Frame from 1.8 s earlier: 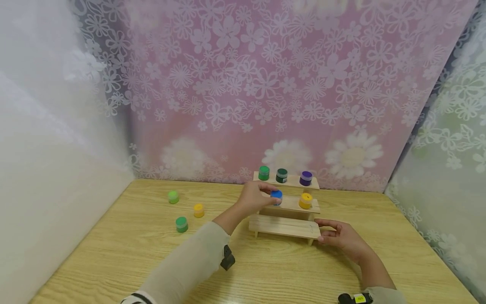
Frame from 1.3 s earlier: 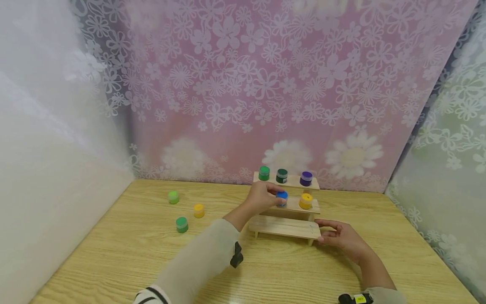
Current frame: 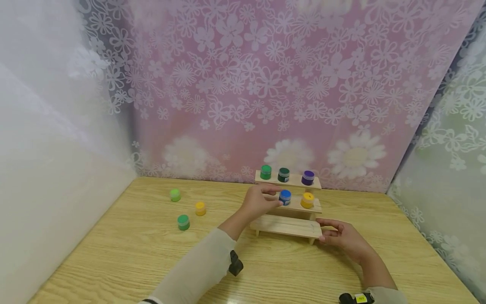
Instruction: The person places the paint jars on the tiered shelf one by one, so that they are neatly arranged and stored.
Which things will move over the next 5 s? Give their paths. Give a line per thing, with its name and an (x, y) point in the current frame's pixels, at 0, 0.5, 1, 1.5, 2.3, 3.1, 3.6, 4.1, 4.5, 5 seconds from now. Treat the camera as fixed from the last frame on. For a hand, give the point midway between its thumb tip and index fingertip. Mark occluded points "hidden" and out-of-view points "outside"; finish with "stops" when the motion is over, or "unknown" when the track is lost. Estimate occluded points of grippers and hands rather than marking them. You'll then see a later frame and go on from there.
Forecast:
left hand: (288, 196) (279, 194) (268, 196) (247, 200) (210, 204) (201, 209) (195, 211) (194, 218) (193, 220) (195, 212)

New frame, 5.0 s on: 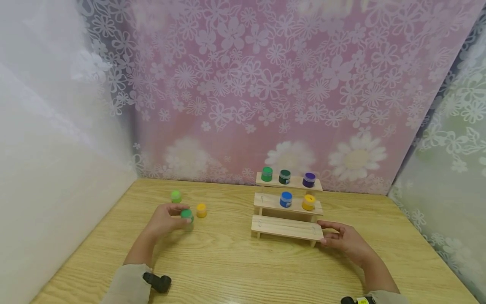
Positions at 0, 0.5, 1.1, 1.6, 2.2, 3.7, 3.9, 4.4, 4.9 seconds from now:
green paint jar: (187, 216) (194, 211) (203, 211) (214, 211) (232, 206) (263, 196) stops
left hand: (196, 213) (204, 209) (213, 208) (224, 209) (242, 204) (271, 193) (272, 194) (268, 191) (257, 190)

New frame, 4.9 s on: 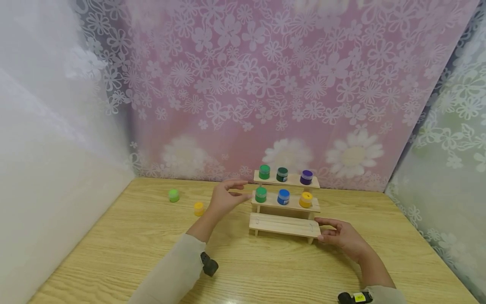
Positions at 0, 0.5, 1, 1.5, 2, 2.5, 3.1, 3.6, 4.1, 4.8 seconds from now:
yellow paint jar: (199, 209) (199, 209) (199, 209) (199, 209) (199, 209) (199, 209) (201, 209) (205, 208) (214, 207) (228, 208)
left hand: (254, 188) (237, 189) (224, 193) (213, 195) (208, 198) (207, 203) (208, 206) (212, 205) (220, 204) (236, 205)

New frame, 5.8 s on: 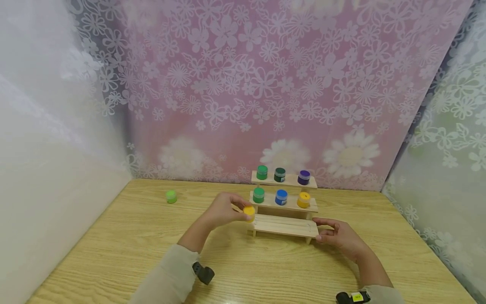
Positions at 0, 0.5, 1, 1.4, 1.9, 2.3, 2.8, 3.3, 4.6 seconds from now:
yellow paint jar: (249, 213) (264, 216) (277, 218) (283, 219) (290, 222) stops
left hand: (257, 212) (273, 216) (285, 218) (291, 219) (299, 221) (301, 222) (298, 221) (286, 216) (244, 200)

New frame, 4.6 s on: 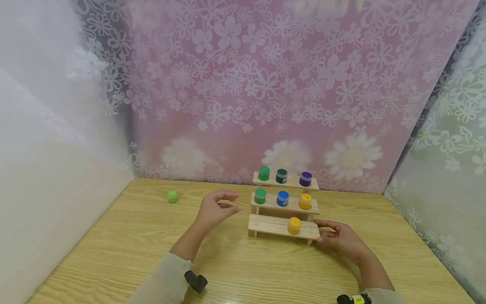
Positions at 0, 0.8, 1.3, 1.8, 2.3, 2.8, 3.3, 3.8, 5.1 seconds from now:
lime green paint jar: (173, 196) (173, 196) (173, 196) (173, 196) (173, 196) (173, 195) (176, 198) (180, 199) (203, 205)
left hand: (246, 201) (216, 196) (198, 191) (189, 189) (183, 190) (182, 194) (185, 196) (188, 197) (212, 204)

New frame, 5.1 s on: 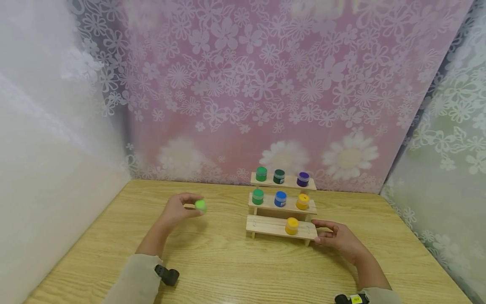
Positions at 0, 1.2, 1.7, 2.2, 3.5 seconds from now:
lime green paint jar: (200, 206) (233, 215) (251, 219) (263, 220) (267, 223)
left hand: (209, 205) (243, 214) (259, 217) (270, 219) (271, 220)

